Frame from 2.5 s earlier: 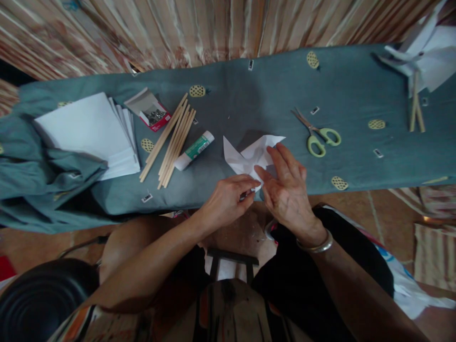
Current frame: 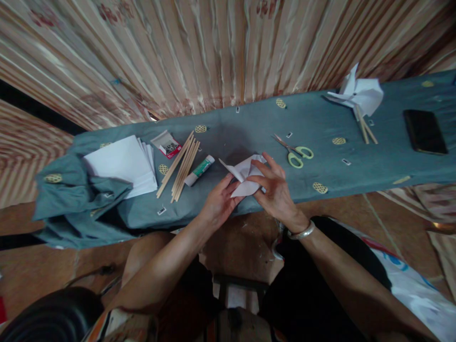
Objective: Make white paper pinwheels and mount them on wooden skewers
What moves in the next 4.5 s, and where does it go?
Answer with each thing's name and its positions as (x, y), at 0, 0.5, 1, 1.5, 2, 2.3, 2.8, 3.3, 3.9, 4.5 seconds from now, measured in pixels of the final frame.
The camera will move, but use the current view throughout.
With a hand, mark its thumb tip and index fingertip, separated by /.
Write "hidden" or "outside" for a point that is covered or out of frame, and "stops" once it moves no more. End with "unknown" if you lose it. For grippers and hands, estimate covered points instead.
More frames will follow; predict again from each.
white paper pinwheel: (244, 177) (240, 176) (239, 179) (241, 180) (243, 181) (240, 176) (250, 187) (251, 188) stops
left hand: (232, 175)/(240, 174) (245, 180)/(240, 174) (244, 179)/(241, 177) (248, 181)/(241, 180) (247, 182)/(241, 180) (241, 179)/(236, 176) (252, 190)/(246, 183) (255, 188)/(247, 183) (253, 194)/(246, 188) (254, 193)/(248, 185)
right hand: (251, 184)/(245, 184) (247, 200)/(237, 180) (244, 204)/(238, 184) (244, 207)/(238, 184) (247, 203)/(243, 184) (268, 183)/(265, 176) (249, 188)/(257, 192) (250, 188)/(254, 190) (247, 191)/(254, 196) (249, 193)/(253, 193)

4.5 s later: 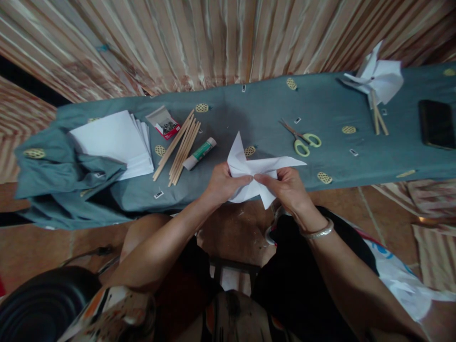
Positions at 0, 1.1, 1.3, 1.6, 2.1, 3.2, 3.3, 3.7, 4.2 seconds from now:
white paper pinwheel: (254, 177) (256, 174) (255, 174) (254, 174) (237, 165) (64, 118) (68, 119) (78, 121) (69, 121)
left hand: (258, 178)/(251, 170) (258, 176)/(251, 170) (257, 176)/(251, 170) (258, 175)/(251, 167) (241, 167)/(234, 162) (62, 121)/(66, 117) (62, 120)/(66, 118) (68, 121)/(72, 117) (65, 123)/(66, 119)
right hand: (252, 178)/(256, 179) (255, 176)/(260, 172) (254, 176)/(258, 172) (254, 177)/(258, 172) (256, 161)/(256, 160) (168, 132)/(161, 128) (166, 133)/(159, 125) (163, 132)/(156, 119) (162, 134)/(153, 121)

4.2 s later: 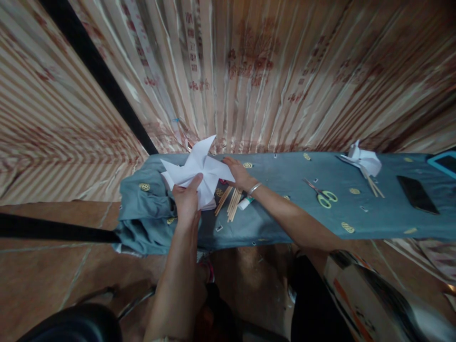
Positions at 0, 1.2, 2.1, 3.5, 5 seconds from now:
white paper pinwheel: (202, 172) (236, 174) (279, 184) stops
left hand: (203, 174)/(197, 170) (240, 174)/(234, 171) (284, 184)/(275, 178) stops
right hand: (224, 179)/(218, 169) (270, 186)/(270, 189) (304, 202)/(302, 202) (312, 199)/(308, 199) (305, 204)/(303, 203)

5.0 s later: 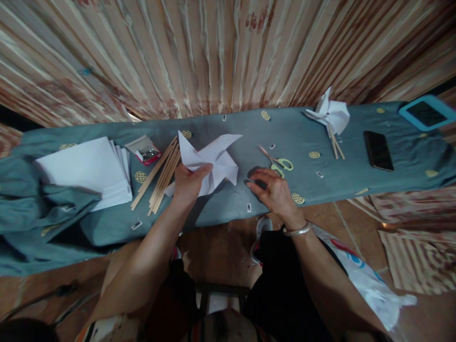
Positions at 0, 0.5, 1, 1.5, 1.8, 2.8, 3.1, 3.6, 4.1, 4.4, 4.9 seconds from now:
white paper pinwheel: (211, 164) (211, 164) (212, 164) (213, 165) (214, 167) (223, 173) (227, 173) (223, 177) stops
small metal thumbtack: (246, 181) (251, 181) (252, 181) (250, 181) (248, 181) (240, 181) (229, 178) stops
left hand: (214, 165)/(207, 159) (213, 165)/(206, 157) (214, 165)/(207, 156) (216, 165)/(209, 160) (217, 167)/(209, 161) (224, 174)/(219, 168) (227, 174)/(224, 169) (227, 177)/(223, 172) stops
right hand: (249, 183)/(248, 181) (254, 181)/(251, 184) (256, 184)/(252, 183) (251, 183)/(250, 180) (253, 183)/(248, 184) (243, 183)/(241, 182) (233, 180)/(230, 179) (229, 180)/(229, 180) stops

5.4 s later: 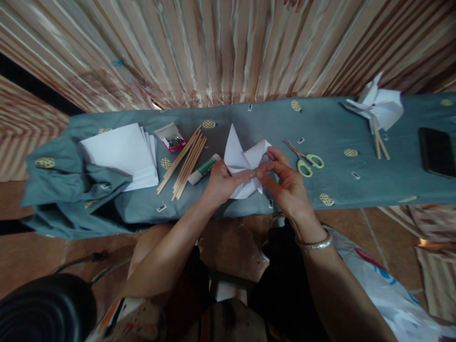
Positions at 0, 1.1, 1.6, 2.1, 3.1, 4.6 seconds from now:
right hand: (256, 173)/(257, 173) (256, 175)/(281, 142) (257, 173)/(285, 142) (256, 174)/(282, 145) (256, 172)/(277, 145) (254, 173)/(270, 153)

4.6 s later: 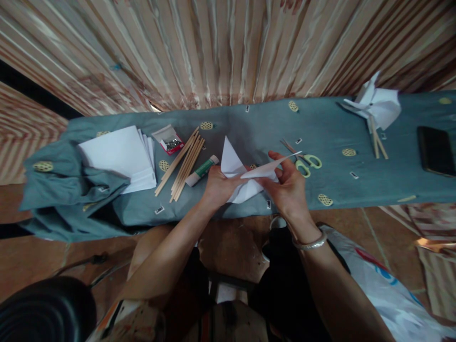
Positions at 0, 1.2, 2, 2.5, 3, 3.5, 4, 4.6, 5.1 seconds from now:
white paper pinwheel: (249, 176) (250, 173) (249, 172) (250, 175) (248, 178) (250, 183) (250, 186) (248, 185) (259, 195)
left hand: (255, 175)/(247, 172) (251, 175)/(247, 171) (248, 173)/(245, 170) (250, 176)/(244, 173) (250, 178)/(242, 179) (204, 151)/(206, 152) (195, 158)/(196, 156) (195, 156)/(197, 160) (243, 172)/(241, 174)
right hand: (251, 175)/(267, 154) (252, 172)/(263, 155) (251, 175)/(260, 158) (249, 178)/(253, 175) (249, 182)/(252, 182) (258, 185)/(257, 178) (260, 188)/(257, 184) (257, 187)/(254, 184) (275, 204)/(262, 190)

